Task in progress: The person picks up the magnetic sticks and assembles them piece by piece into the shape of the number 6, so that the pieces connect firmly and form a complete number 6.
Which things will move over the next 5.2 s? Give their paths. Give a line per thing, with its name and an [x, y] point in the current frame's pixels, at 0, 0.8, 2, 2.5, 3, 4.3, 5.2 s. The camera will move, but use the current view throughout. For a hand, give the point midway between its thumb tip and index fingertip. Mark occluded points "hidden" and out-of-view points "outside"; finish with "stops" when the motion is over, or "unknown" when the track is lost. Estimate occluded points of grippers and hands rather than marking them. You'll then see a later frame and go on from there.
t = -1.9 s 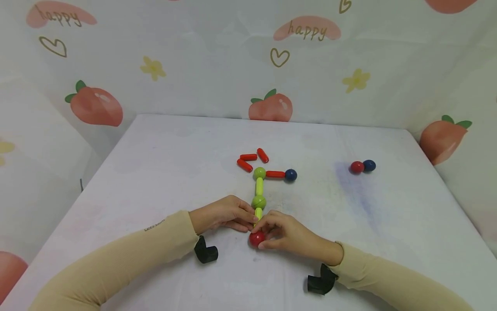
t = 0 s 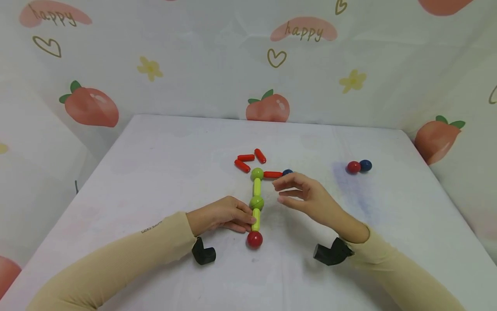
red magnetic stick: [260, 155] [260, 155] [260, 155] [260, 155] [260, 154] [279, 172] [274, 207]
right hand: [274, 194] [267, 145] [256, 151] [256, 155] [256, 155] [278, 175] [272, 209]

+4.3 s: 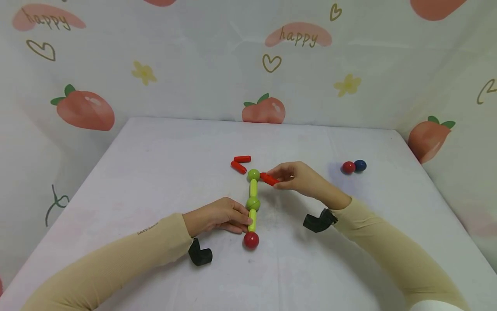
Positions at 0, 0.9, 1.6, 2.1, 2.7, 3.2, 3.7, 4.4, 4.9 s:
red magnetic stick: [269, 180] [265, 214] stops
left hand: [250, 222] [242, 229] stops
right hand: [269, 182] [263, 215] [259, 213] [261, 211] [261, 211] [275, 199] [303, 177] [337, 162] [344, 164]

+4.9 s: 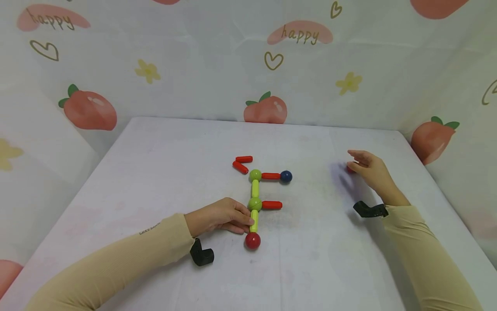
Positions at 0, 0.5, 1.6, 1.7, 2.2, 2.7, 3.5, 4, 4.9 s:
red magnetic ball: [351, 167] [346, 169] [339, 172] [337, 172] [328, 177] [318, 184] [303, 195] [298, 201] [297, 202]
right hand: [348, 157] [343, 166] [335, 171] [334, 171] [325, 176] [315, 184] [300, 196] [293, 202] [293, 203]

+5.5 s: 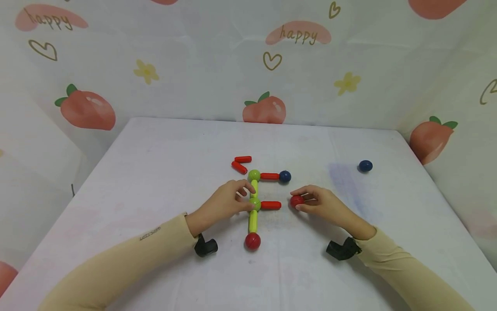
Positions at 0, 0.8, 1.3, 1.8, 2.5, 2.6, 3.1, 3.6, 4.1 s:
right hand: [292, 203] [289, 202] [286, 205] [284, 205] [285, 202] [286, 200] [286, 179] [272, 150] [254, 131]

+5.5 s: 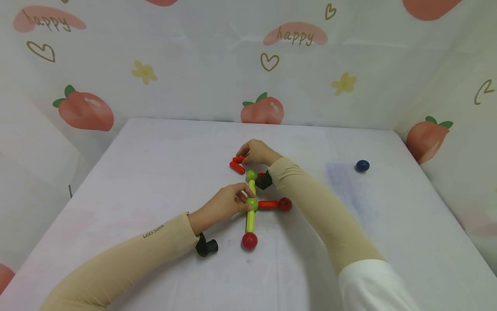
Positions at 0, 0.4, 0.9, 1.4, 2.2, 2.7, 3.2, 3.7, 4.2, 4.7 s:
red magnetic stick: [240, 159] [241, 153] [249, 145] [264, 164] [275, 221] [270, 239] stops
right hand: [238, 160] [239, 154] [247, 147] [263, 167] [272, 224] [268, 244] stops

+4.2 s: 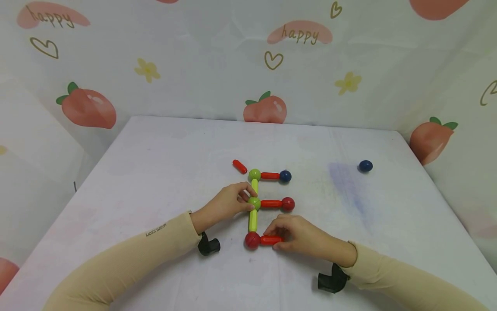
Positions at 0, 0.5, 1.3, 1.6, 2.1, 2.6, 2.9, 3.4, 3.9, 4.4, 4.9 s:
red magnetic stick: [240, 167] [240, 167] [240, 167] [240, 167] [240, 167] [240, 167] [240, 167] [239, 165] [241, 157] [252, 150] [268, 168]
right hand: [268, 245] [268, 246] [269, 233] [263, 197] [243, 154] [234, 154] [233, 163] [233, 166] [235, 156] [244, 148] [262, 166]

